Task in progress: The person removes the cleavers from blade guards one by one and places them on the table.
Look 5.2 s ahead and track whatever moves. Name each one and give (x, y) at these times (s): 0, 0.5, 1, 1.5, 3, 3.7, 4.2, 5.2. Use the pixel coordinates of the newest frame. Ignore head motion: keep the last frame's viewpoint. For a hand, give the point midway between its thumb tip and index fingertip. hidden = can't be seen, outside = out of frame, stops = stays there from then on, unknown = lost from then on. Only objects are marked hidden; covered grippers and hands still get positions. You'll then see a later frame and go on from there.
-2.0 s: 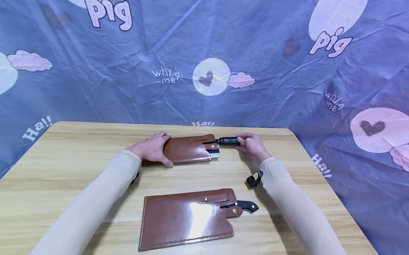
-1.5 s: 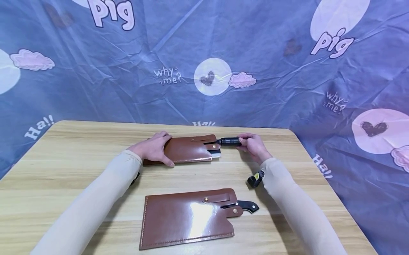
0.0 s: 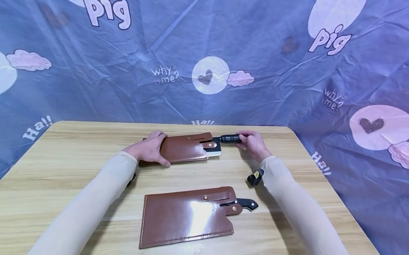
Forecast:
right hand: (243, 135) (243, 135) (244, 135) (245, 135) (249, 134) (251, 134) (251, 135) (257, 134)

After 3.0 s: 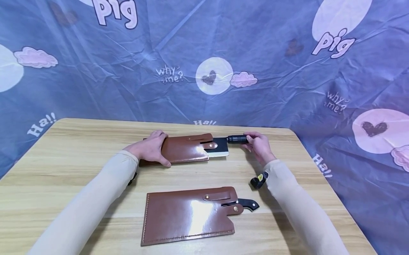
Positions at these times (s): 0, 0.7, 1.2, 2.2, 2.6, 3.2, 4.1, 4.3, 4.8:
brown leather blade guard: (178, 149) (177, 150) (177, 149) (178, 148) (177, 148) (175, 149) (172, 149) stops
right hand: (251, 135) (253, 135) (253, 136) (259, 135) (261, 135) (263, 136) (266, 134) stops

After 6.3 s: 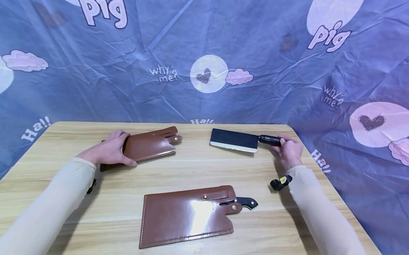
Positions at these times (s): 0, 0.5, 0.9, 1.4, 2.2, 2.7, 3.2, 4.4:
brown leather blade guard: (141, 148) (136, 150) (136, 150) (136, 150) (132, 153) stops
left hand: (135, 149) (130, 151) (130, 153) (129, 152) (130, 149) (144, 151) (172, 194) (179, 218)
right hand: (286, 137) (286, 139) (285, 142) (284, 144) (287, 143) (265, 162) (250, 189) (247, 204)

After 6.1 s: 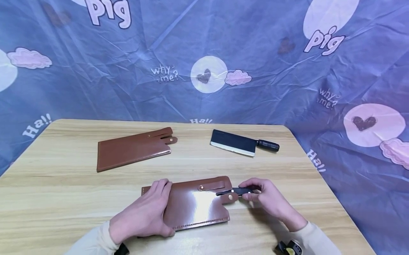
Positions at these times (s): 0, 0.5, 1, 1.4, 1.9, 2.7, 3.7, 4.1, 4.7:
brown leather blade guard: (185, 205) (182, 204) (181, 203) (180, 202) (180, 200) (179, 200) (176, 200) (173, 201) (172, 202)
steel cleaver with riveted black handle: (240, 191) (239, 190) (238, 189) (238, 189) (237, 188) (235, 188) (234, 189) (231, 189) (230, 188)
left hand: (176, 208) (173, 207) (171, 206) (171, 204) (171, 203) (171, 203) (167, 202) (164, 203) (163, 204)
right hand: (245, 194) (245, 192) (247, 190) (249, 190) (250, 189) (252, 188) stops

